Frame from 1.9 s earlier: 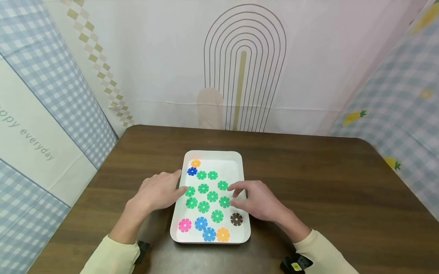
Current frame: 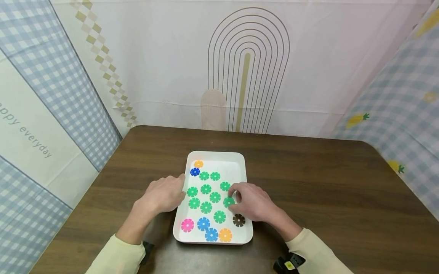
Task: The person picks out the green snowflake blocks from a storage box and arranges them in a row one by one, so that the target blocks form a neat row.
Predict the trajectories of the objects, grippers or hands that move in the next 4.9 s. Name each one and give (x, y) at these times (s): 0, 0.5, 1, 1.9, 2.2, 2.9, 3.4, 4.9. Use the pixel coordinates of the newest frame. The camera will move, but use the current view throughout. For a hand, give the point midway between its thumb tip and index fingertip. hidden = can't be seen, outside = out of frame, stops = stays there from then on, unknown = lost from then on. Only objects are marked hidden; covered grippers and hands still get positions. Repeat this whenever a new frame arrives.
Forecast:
green snowflake block: (228, 202) (230, 201) (229, 202) (231, 196) (234, 191) (252, 177) (257, 182) (254, 188)
right hand: (230, 203) (231, 203) (232, 202) (233, 197) (236, 191) (255, 178) (259, 181) (258, 182)

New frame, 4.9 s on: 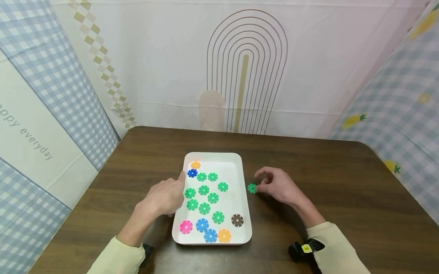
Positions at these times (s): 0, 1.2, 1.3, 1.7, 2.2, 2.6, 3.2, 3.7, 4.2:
right hand: (256, 183) (227, 208) (227, 210) (223, 215) stops

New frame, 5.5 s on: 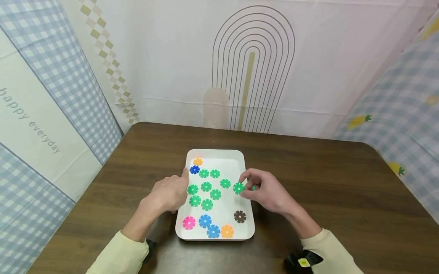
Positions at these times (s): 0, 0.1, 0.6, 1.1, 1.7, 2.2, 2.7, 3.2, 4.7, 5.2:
green snowflake block: (239, 188) (240, 186) (251, 180) (261, 179) (268, 184) (267, 185) (267, 186) (267, 187) hidden hidden
right hand: (242, 189) (244, 188) (253, 181) (263, 179) (270, 184) (270, 185) (270, 186) (269, 186) (237, 181) (232, 185)

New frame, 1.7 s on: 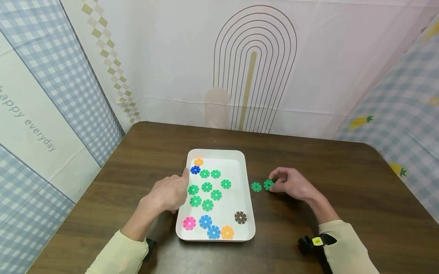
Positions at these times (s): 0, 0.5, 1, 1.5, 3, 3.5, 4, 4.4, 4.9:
right hand: (271, 185) (270, 186) (270, 187) (270, 187) (238, 182) (233, 186) (230, 184) stops

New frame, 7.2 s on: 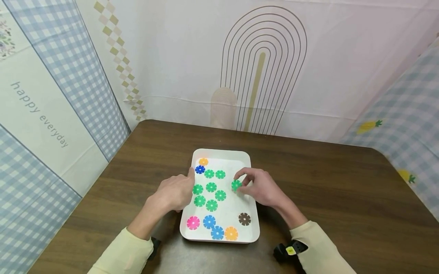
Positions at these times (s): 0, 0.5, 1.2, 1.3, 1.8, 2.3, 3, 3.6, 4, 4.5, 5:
green snowflake block: (236, 185) (235, 185) (251, 179) (255, 179) (272, 183) (283, 189) (283, 194) stops
right hand: (238, 186) (238, 186) (253, 179) (257, 179) (275, 184) (284, 188) (285, 194) (285, 195) (286, 194) (279, 182) (253, 183)

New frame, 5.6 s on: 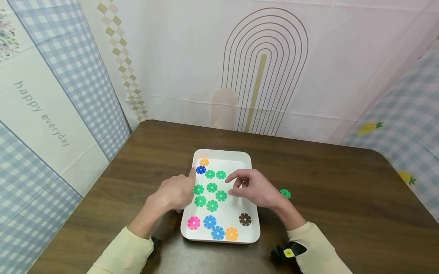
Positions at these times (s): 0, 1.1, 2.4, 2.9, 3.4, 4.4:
right hand: (229, 188) (223, 194) (224, 197) (224, 195) (223, 195) (225, 190)

